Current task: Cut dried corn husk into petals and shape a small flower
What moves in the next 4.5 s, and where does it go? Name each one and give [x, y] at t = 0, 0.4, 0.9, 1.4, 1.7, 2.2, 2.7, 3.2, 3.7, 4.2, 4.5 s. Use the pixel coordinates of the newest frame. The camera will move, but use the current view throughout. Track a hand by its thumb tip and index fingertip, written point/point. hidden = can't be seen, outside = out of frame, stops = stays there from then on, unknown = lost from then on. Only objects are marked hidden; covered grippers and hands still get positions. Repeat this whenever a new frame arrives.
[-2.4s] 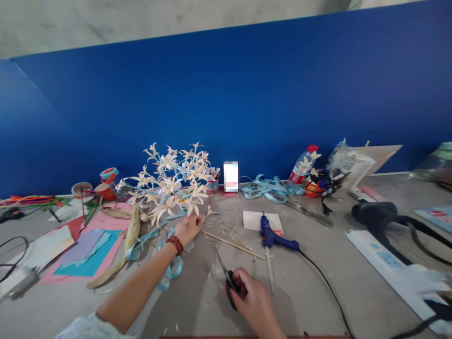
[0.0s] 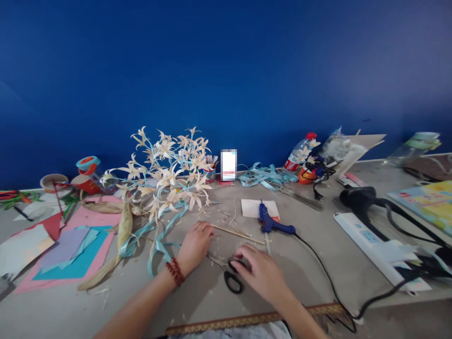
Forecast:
bunch of thin husk scraps: hidden [220, 252] [223, 249] [220, 257] [224, 254] [226, 251] [224, 256] [211, 250] [211, 251] [221, 235] [218, 237]
left hand: [211, 235]/[215, 239] [217, 248]/[220, 249] [213, 251]/[215, 251] [216, 251]/[219, 260] [223, 259]/[221, 264] [224, 260]/[222, 266] [222, 261]/[220, 267] [213, 252]/[210, 257] [213, 250]/[211, 255] [222, 238]/[221, 243] [219, 240]/[218, 245]
right hand: [237, 262]/[236, 261] [224, 243]/[226, 248] [227, 245]/[227, 244] [223, 244]/[226, 250] [225, 243]/[232, 251] [223, 248]/[229, 256] [224, 245]/[229, 257] [233, 224]/[231, 225] [238, 215]/[237, 216] [228, 229]/[228, 229] [221, 232]/[224, 232]

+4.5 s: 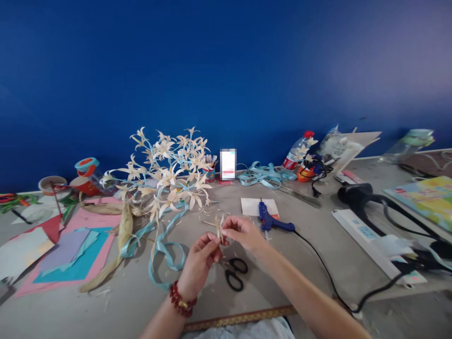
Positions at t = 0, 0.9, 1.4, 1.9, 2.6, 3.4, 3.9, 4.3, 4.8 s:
bunch of thin husk scraps: [219, 235] [212, 248] [210, 247] [213, 246] [205, 251] [201, 252] [223, 257] [184, 292] [114, 258]
left hand: [220, 238]/[219, 243] [215, 249]/[215, 255] [213, 249]/[212, 253] [219, 249]/[218, 254] [208, 249]/[205, 256] [208, 251]/[205, 254] [226, 273]/[232, 265] [181, 277]/[183, 288] [129, 256]/[123, 255]
right hand: [222, 231]/[224, 230] [236, 219]/[233, 220] [229, 218]/[227, 219] [224, 251]/[221, 253] [246, 227]/[235, 219] [219, 247]/[215, 251] [200, 315]/[191, 323] [238, 238]/[231, 239] [218, 268]/[213, 261]

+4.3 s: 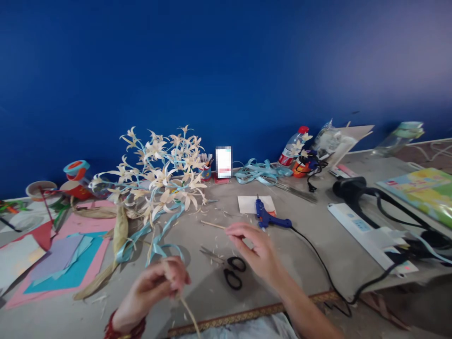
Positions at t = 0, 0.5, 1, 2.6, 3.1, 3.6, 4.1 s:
bunch of thin husk scraps: [181, 297] [106, 266] [75, 278] hidden hidden hidden hidden
left hand: [177, 281]/[179, 293] [122, 263]/[116, 261] [96, 267]/[91, 261] unknown
right hand: [234, 239]/[227, 239] [216, 269]/[210, 263] [222, 271]/[219, 275] [226, 246]/[221, 248] [228, 243]/[226, 248] [227, 250]/[224, 252] [238, 254]/[234, 257]

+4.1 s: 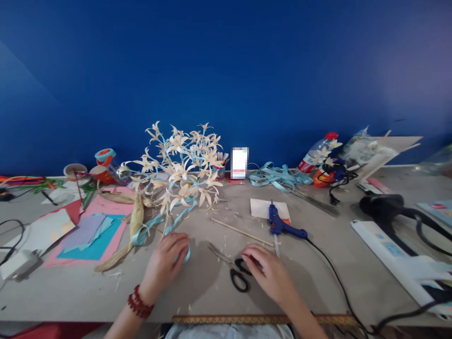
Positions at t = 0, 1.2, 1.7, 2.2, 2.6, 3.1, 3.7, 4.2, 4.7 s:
dried corn husk leaf: [123, 250] [125, 249] [127, 249] [167, 251] [212, 254] [227, 254] [229, 254] [214, 254] [203, 276]
left hand: [184, 249]/[192, 242] [121, 237]/[115, 231] [120, 256]/[119, 252] unknown
right hand: [247, 256]/[242, 259] [248, 257]/[243, 260] [248, 257]/[243, 260] [239, 261]/[234, 266] [215, 277]/[216, 268] [232, 264]/[235, 272] [235, 261]/[237, 268] [230, 264]/[225, 266] [226, 271]/[224, 264]

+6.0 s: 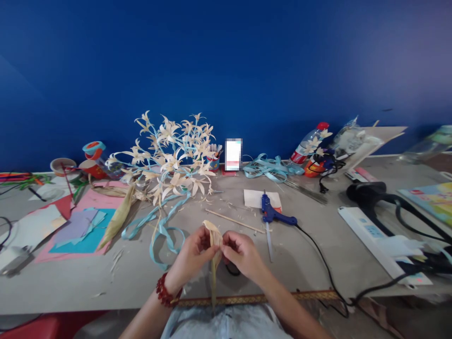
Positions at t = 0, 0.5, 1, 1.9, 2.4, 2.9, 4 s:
black-handled scissors: [230, 264] [230, 264] [230, 264] [230, 255] [238, 252] [231, 255] [230, 256]
dried corn husk leaf: [214, 258] [210, 254] [196, 255] [201, 255] [196, 241] [205, 247] [203, 252]
narrow corn husk strip: hidden [236, 243] [293, 259] hidden hidden hidden hidden
left hand: [219, 244]/[218, 239] [209, 244]/[206, 248] [191, 235]/[194, 235] [209, 233]/[211, 224] [205, 228]/[206, 234] [216, 237]/[213, 249] [217, 241]/[218, 253]
right hand: [223, 246]/[225, 252] [245, 232]/[245, 237] [309, 247]/[308, 254] [237, 262]/[235, 255] [236, 263]/[243, 261] [227, 262]/[236, 262] [225, 264]/[241, 266]

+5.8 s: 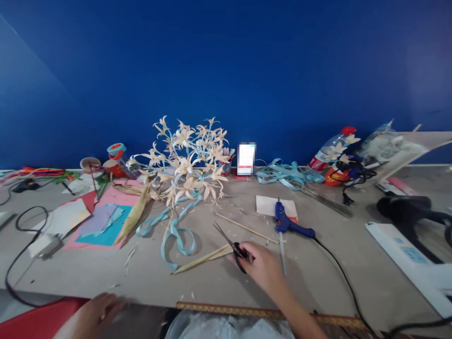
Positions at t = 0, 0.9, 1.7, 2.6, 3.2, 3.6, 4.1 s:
black-handled scissors: [235, 249] [209, 230] [206, 226] stops
dried corn husk leaf: [206, 258] [201, 270] [225, 241] [234, 258] [229, 255] stops
left hand: [132, 296]/[128, 305] [194, 268]/[200, 270] [222, 249]/[221, 248] [232, 253]/[233, 258] [226, 248]/[227, 246] [234, 252]/[232, 251] [233, 254]/[231, 256]
right hand: [233, 256]/[238, 256] [210, 239]/[213, 228] [231, 250]/[238, 256] [232, 255]/[235, 271] [235, 253]/[237, 263] [236, 255]/[238, 259] [236, 258]/[239, 261]

